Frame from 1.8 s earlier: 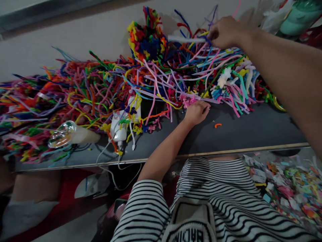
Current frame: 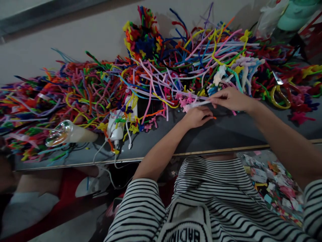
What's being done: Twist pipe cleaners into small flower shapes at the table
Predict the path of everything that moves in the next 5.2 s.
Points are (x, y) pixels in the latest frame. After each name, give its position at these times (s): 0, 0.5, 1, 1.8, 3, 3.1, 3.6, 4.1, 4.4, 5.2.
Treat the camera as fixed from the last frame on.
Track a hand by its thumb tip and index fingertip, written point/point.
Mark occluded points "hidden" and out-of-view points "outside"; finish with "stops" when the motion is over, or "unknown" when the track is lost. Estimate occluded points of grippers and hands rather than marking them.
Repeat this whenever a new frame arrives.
pale lavender pipe cleaner: (209, 101) (219, 96) (221, 97) (218, 99) (210, 102) (209, 104) (209, 110) (210, 112) (208, 109) (208, 103)
left hand: (212, 117)/(212, 117) (194, 95)/(195, 84) (203, 100)/(204, 102) (203, 99)/(206, 97) (201, 101)/(205, 98) (202, 103)/(205, 101) (200, 107)/(204, 108) (202, 109)/(207, 110) (205, 109)/(201, 114) (206, 102)/(204, 104)
right hand: (208, 101)/(207, 105) (213, 89)/(209, 92) (213, 97)/(207, 96) (207, 101)/(205, 104) (207, 104)/(206, 108) (207, 106)/(206, 110) (208, 110)/(207, 114) (209, 112)/(209, 115) (205, 112)/(210, 113) (207, 104)/(206, 107)

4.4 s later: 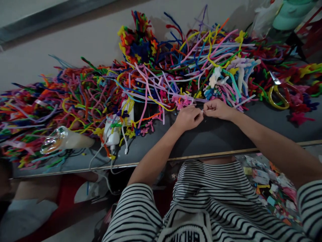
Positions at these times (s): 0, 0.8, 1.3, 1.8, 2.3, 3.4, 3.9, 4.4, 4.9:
pale lavender pipe cleaner: (205, 112) (205, 106) (203, 103) (203, 103) (206, 100) (204, 99) (204, 96) (202, 101) (205, 97)
left hand: (202, 112)/(197, 117) (202, 105)/(200, 107) (200, 100)/(200, 103) (201, 101)/(202, 101) (206, 103)/(206, 104) (185, 107)/(183, 106) (204, 95)/(203, 97) (198, 97)/(199, 101) (201, 96)/(199, 105)
right hand: (202, 115)/(207, 115) (203, 106)/(203, 110) (201, 105)/(204, 108) (201, 106)/(206, 109) (204, 100)/(209, 103) (200, 101)/(203, 104) (203, 99)/(206, 102) (202, 105)/(202, 110) (207, 96)/(206, 91)

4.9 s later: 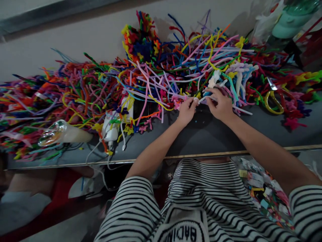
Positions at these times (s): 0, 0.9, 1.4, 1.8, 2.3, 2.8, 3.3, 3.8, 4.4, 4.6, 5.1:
pale lavender pipe cleaner: (203, 99) (202, 100) (200, 100) (202, 98) (204, 105) (203, 110) (206, 106) (202, 107) stops
left hand: (199, 98)/(198, 106) (202, 104)/(204, 97) (200, 102)/(201, 97) (201, 103)/(204, 99) (197, 104)/(203, 99) (195, 109)/(203, 107) (200, 104)/(198, 110) (197, 105)/(201, 102) (199, 101)/(197, 106) (199, 102)/(198, 103) (198, 106)/(200, 100)
right hand: (206, 98)/(204, 93) (203, 99)/(200, 102) (201, 103)/(199, 104) (202, 99)/(203, 103) (201, 104)/(207, 107) (201, 109)/(204, 110) (203, 107)/(201, 108) (200, 106)/(203, 108) stops

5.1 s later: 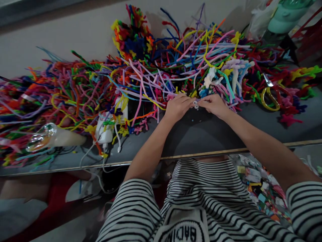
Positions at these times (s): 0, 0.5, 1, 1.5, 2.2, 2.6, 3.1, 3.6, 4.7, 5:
pale lavender pipe cleaner: (196, 105) (196, 105) (197, 103) (196, 101) (196, 100) (193, 97) (200, 103) (195, 98) (199, 108) (201, 109)
left hand: (194, 105)/(196, 99) (191, 103)/(196, 102) (193, 100)/(195, 98) (197, 106)/(192, 104) (196, 99)/(196, 101) (188, 93)/(189, 95) (201, 105)/(201, 104) (196, 100)/(197, 94) (192, 106)/(199, 103) (192, 108)/(199, 105)
right hand: (195, 103)/(198, 106) (194, 104)/(198, 106) (195, 101)/(199, 105) (195, 100)/(198, 104) (197, 101)/(196, 104) (201, 98)/(192, 96) (202, 95)/(202, 93) (199, 100)/(195, 101) (196, 106)/(199, 109) (198, 109)/(199, 110)

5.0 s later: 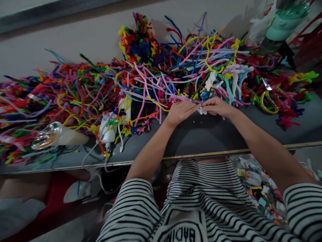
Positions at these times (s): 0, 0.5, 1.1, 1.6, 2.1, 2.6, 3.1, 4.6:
left hand: (194, 109)/(200, 106) (197, 108)/(196, 112) (195, 108)/(199, 107) (196, 108)/(198, 108) (197, 101)/(195, 106) (197, 100)/(196, 106) (196, 101)/(196, 105) (199, 102)/(199, 101)
right hand: (200, 110)/(200, 112) (200, 109)/(199, 111) (201, 108)/(201, 110) (198, 110)/(199, 111) (199, 105)/(197, 107) stops

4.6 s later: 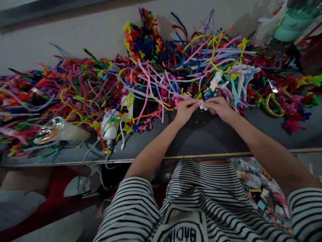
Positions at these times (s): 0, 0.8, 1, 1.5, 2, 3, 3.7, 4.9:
pale lavender pipe cleaner: (203, 106) (204, 108) (203, 107) (204, 105) (201, 103) (202, 102) (204, 99) (201, 107)
right hand: (201, 104)/(205, 108) (202, 106)/(205, 109) (202, 106)/(205, 109) (204, 105)/(202, 108) (205, 102)/(202, 100) (203, 101)/(202, 108) (204, 99)/(202, 102) (199, 105)/(201, 109)

